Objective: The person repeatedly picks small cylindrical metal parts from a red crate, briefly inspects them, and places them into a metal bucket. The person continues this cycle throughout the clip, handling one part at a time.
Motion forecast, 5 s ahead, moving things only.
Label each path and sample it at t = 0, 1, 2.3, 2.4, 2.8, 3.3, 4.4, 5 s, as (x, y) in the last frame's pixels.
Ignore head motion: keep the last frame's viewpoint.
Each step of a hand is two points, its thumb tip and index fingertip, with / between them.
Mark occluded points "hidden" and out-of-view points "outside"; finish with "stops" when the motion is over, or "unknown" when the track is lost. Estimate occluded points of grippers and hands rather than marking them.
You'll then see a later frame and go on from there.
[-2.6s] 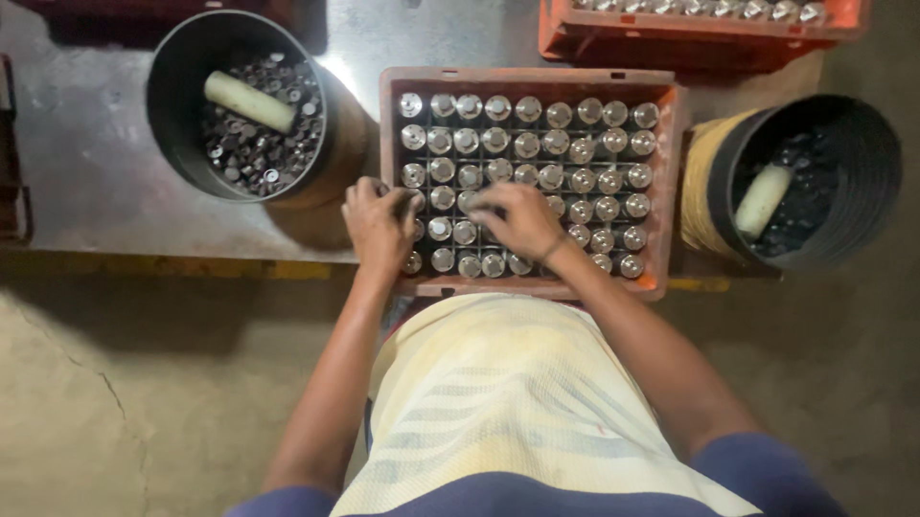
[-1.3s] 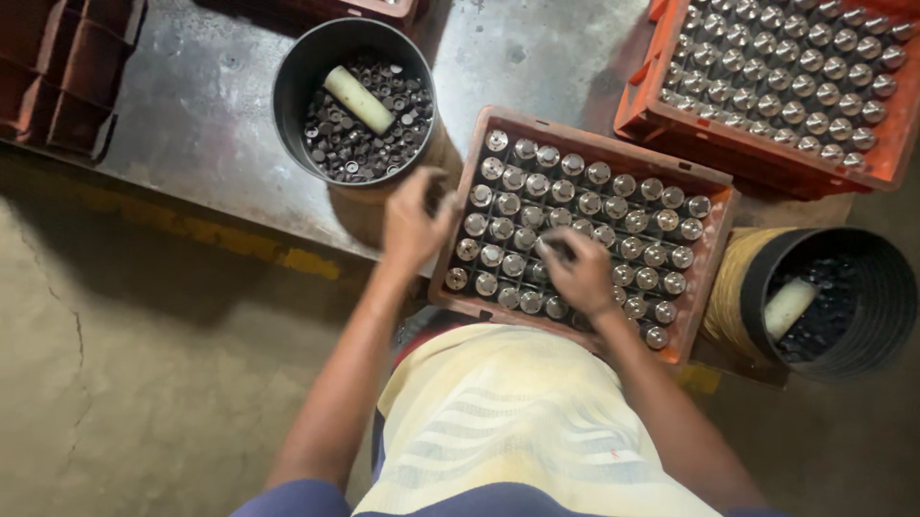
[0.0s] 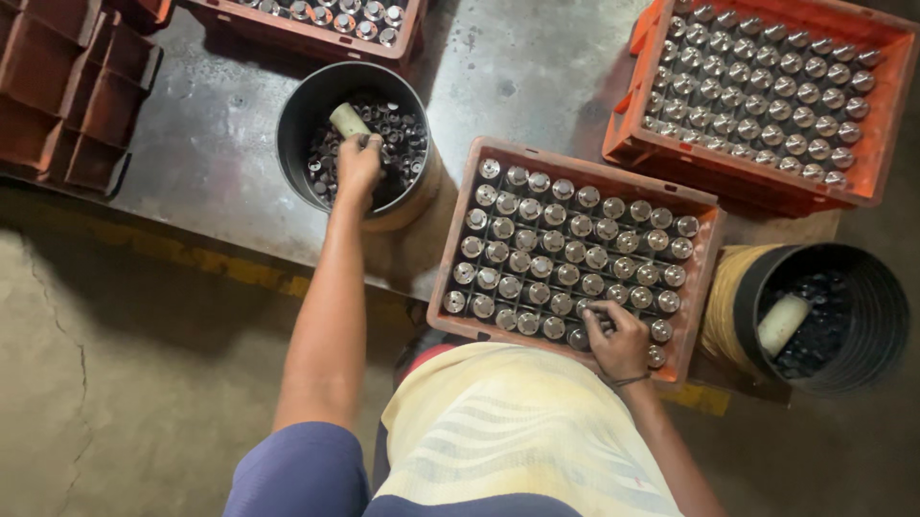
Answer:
handful of small metal caps: (362, 142) (459, 275) (468, 264) (467, 262) (472, 266) (471, 268) (470, 291) (429, 292)
left hand: (379, 127)/(379, 134) (471, 262)/(478, 264) (473, 253)/(482, 262) (474, 252)/(483, 262) (478, 257)/(486, 264) (478, 259)/(488, 265) (481, 284)/(489, 290) (442, 290)/(448, 283)
right hand: (586, 312)/(590, 307) (493, 216)/(497, 209) (479, 229)/(476, 226) (489, 191)/(488, 187) (494, 156)/(498, 150) (506, 189)/(504, 167) (507, 299)/(505, 282) (468, 273)/(466, 261)

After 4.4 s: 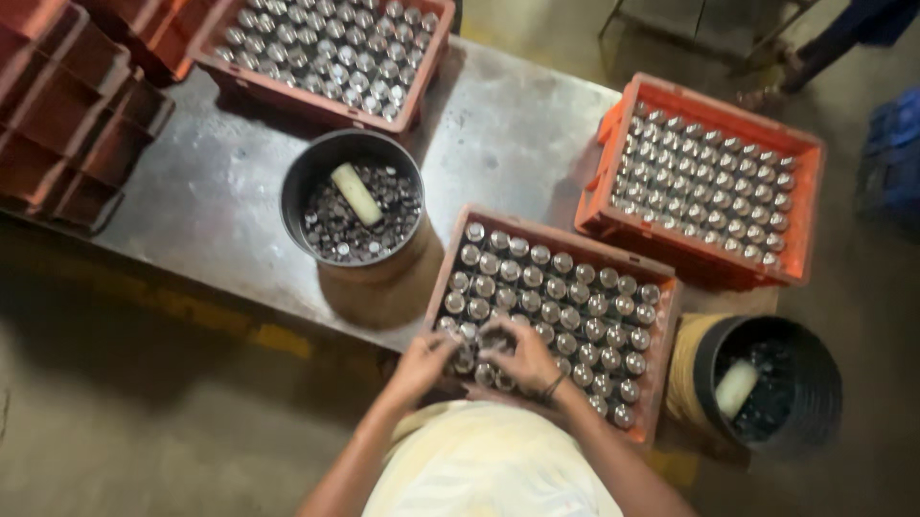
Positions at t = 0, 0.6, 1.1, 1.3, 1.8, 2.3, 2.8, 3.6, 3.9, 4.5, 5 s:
handful of small metal caps: (447, 346) (407, 345) (410, 346) (421, 350) (387, 348) (461, 346) (465, 365) hidden hidden hidden hidden
left hand: (458, 340)/(465, 347) (419, 344)/(425, 338) (426, 342)/(431, 336) (435, 348)/(435, 339) (392, 340)/(394, 324) (474, 354)/(470, 326) (487, 379)/(483, 366) (570, 367)/(570, 352) (566, 359)/(560, 335) (436, 236)/(434, 226) (375, 195)/(390, 166)
right hand: (482, 356)/(481, 339) (446, 329)/(445, 316) (453, 358)/(448, 342) (444, 353)/(440, 341) (438, 356)/(449, 348) (486, 353)/(480, 340) (593, 397)/(595, 387) (594, 360)/(598, 355) (591, 358)/(596, 352) (586, 390)/(591, 386) (587, 387)/(591, 383)

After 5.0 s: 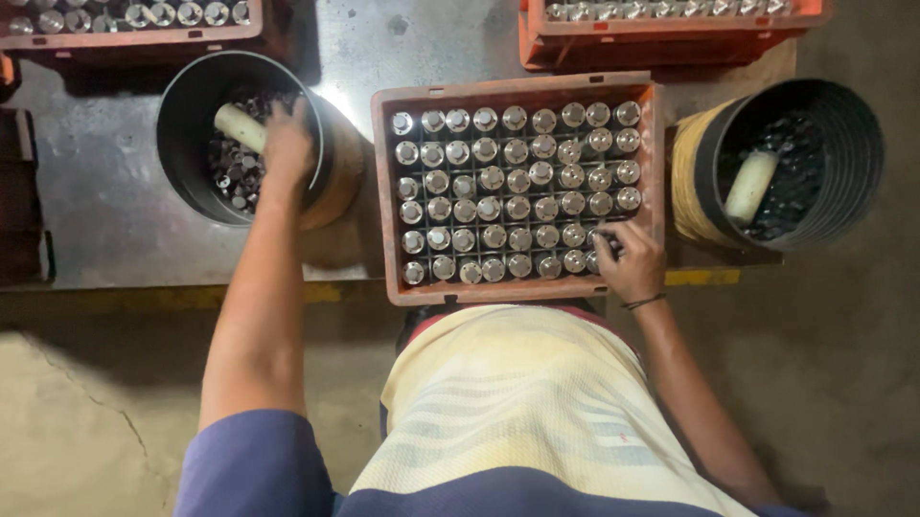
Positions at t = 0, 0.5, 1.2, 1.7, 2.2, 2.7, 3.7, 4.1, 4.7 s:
handful of small metal caps: hidden (274, 109) (521, 235) (507, 236) (515, 239) (513, 240) (511, 236) (522, 250) (521, 253)
left hand: (304, 122)/(304, 81) (277, 86)/(294, 98) (523, 218)/(530, 233) (512, 213)/(521, 230) (524, 221)/(530, 243) (521, 221)/(529, 243) (517, 223)/(525, 230) (525, 235)/(539, 240) (529, 234)/(538, 251)
right hand: (597, 236)/(601, 230) (595, 233)/(597, 226) (545, 240)/(547, 225) (549, 174)/(564, 169) (540, 229)/(543, 217) (566, 149)/(570, 145) (589, 142)/(598, 137) (583, 171)/(596, 151) (531, 245)/(532, 228)

